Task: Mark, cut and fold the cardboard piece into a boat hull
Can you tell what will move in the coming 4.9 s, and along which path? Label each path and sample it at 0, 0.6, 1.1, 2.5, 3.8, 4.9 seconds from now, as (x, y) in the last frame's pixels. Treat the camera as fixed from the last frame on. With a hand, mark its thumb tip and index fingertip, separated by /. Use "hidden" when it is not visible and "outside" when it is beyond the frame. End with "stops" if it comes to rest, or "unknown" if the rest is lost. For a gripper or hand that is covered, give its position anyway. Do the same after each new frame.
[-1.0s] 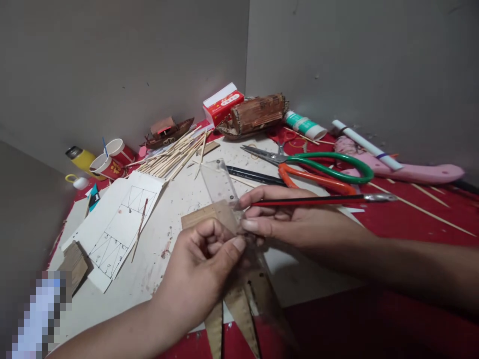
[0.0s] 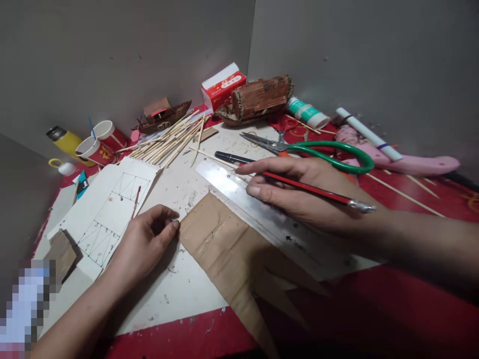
cardboard piece with three pointed prongs: (234, 255) (233, 258) (233, 258) (218, 251) (206, 247) (197, 238)
clear plastic ruler: (254, 207) (233, 242) (234, 230) (239, 179) (238, 199) (237, 172)
red and black pencil: (307, 187) (304, 233) hidden (292, 205) (299, 213) (313, 210)
left hand: (180, 221)/(179, 222) (188, 201)/(187, 208) (183, 206)/(181, 215) (182, 212)/(181, 210) (177, 220)/(188, 196) (173, 214)/(182, 193)
right hand: (247, 188)/(234, 175) (239, 241)/(218, 226) unknown

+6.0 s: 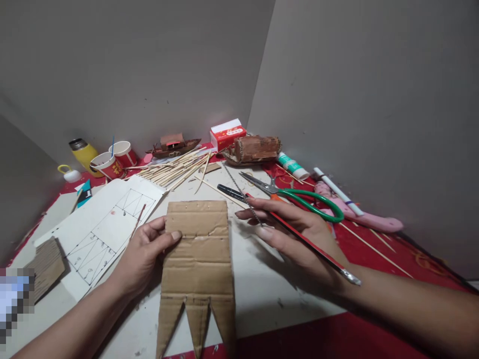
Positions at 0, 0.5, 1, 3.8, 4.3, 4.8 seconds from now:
cardboard piece with three pointed prongs: (198, 269) (184, 278) (175, 282) (172, 273) stops
clear plastic ruler: (251, 206) (245, 209) (237, 244) (235, 267) stops
red and black pencil: (303, 239) (295, 235) (279, 253) hidden hidden (288, 282)
left hand: (183, 234)/(189, 216) (187, 234)/(185, 231) (187, 239)/(189, 225) (224, 338)/(221, 291) unknown
right hand: (252, 229)/(244, 203) (248, 228)/(240, 204) (250, 252)/(232, 234) unknown

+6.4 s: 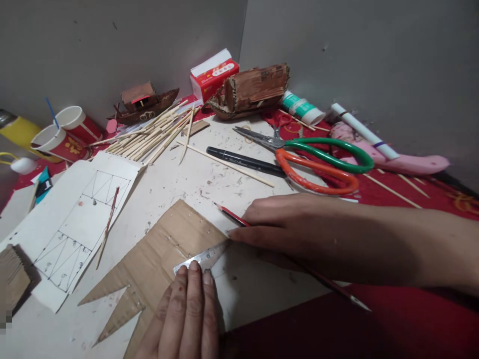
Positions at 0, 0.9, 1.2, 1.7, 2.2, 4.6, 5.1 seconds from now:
cardboard piece with three pointed prongs: (155, 271) (155, 271) (155, 268) (166, 261) (157, 272) (169, 244) (169, 244)
clear plastic ruler: (226, 251) (224, 251) (229, 249) (237, 233) (225, 287) hidden (224, 325)
red and black pencil: (290, 256) (293, 259) (294, 259) (304, 232) (289, 311) hidden (302, 312)
left hand: (208, 316)/(208, 276) (215, 323)/(207, 277) (191, 318)/(203, 270) (174, 303)/(175, 271) (182, 355)/(205, 320) (153, 254)/(170, 211) (209, 357)/(223, 345)
right hand: (256, 248)/(233, 246) (254, 248)/(236, 249) (255, 242)/(242, 243) (270, 234)/(239, 219) (259, 287)/(225, 272) unknown

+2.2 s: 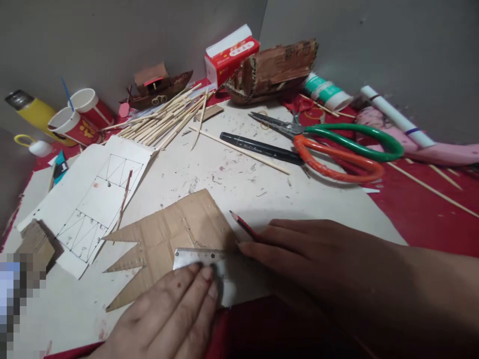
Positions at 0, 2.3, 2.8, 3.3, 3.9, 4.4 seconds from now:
cardboard piece with three pointed prongs: (171, 247) (181, 224) (181, 224) (181, 224) (183, 226) (177, 232)
clear plastic ruler: (236, 264) hidden (237, 294) (167, 298) (215, 320) (181, 348)
red and black pencil: (299, 287) hidden (315, 285) (351, 251) (246, 222) (243, 235)
left hand: (195, 319)/(216, 292) (170, 227)/(186, 190) (223, 319)/(234, 312) (128, 268)/(123, 269) (175, 251)/(166, 243) (151, 254)/(152, 242)

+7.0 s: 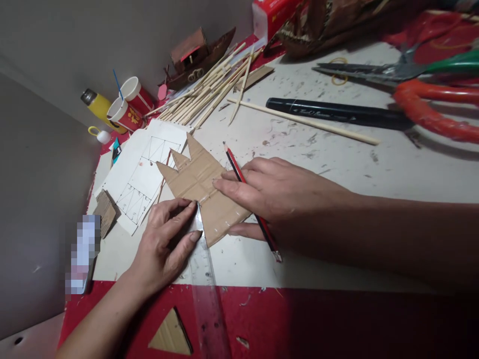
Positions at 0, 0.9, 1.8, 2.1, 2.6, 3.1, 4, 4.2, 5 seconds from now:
clear plastic ruler: (205, 279) (203, 284) (201, 291) (201, 289) stops
red and black pencil: (252, 200) (256, 200) (257, 210) (267, 215) (260, 215) (262, 215) (277, 225) (277, 230) (290, 225)
left hand: (195, 233)/(201, 205) (193, 238)/(200, 208) (194, 238)/(199, 212) (193, 239)/(199, 214) (194, 239)/(201, 216) (194, 239)/(202, 217) (196, 239)/(204, 216) (197, 239)/(203, 215) (189, 241)/(197, 217)
right hand: (229, 227)/(217, 191) (231, 223)/(216, 188) (210, 207)/(207, 210) (216, 212)/(208, 214) (214, 209)/(205, 213) (214, 209)/(205, 211) (220, 225)/(217, 236) (221, 232)/(219, 245) (217, 222)/(213, 219)

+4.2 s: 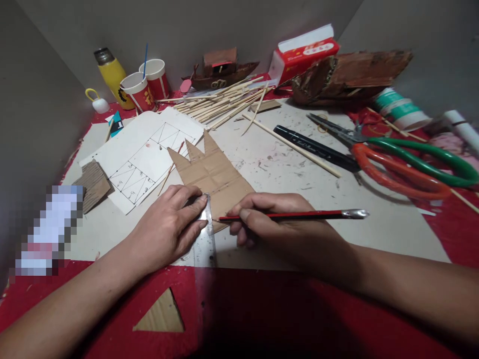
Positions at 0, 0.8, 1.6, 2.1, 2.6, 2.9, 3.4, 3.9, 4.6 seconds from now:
clear plastic ruler: (205, 266) (205, 266) (199, 268) (194, 270) (200, 266) stops
red and black pencil: (290, 215) (311, 208) (287, 203) (286, 199) (284, 195) (283, 194) (272, 200) (271, 203) (284, 207)
left hand: (205, 222)/(212, 202) (196, 223)/(206, 203) (188, 223)/(188, 209) (189, 202)/(185, 197) (197, 197)/(198, 196) (198, 213)/(207, 198) (199, 222)/(209, 202) (202, 224)/(208, 204) (205, 223)/(209, 203)
right hand: (235, 216)/(233, 227) (240, 204)/(233, 202) (231, 202)/(230, 203) (232, 198)/(227, 200) (233, 194)/(228, 196) (233, 193)/(227, 194) (229, 197)/(219, 196) (229, 198)/(217, 199) (232, 215)/(229, 226)

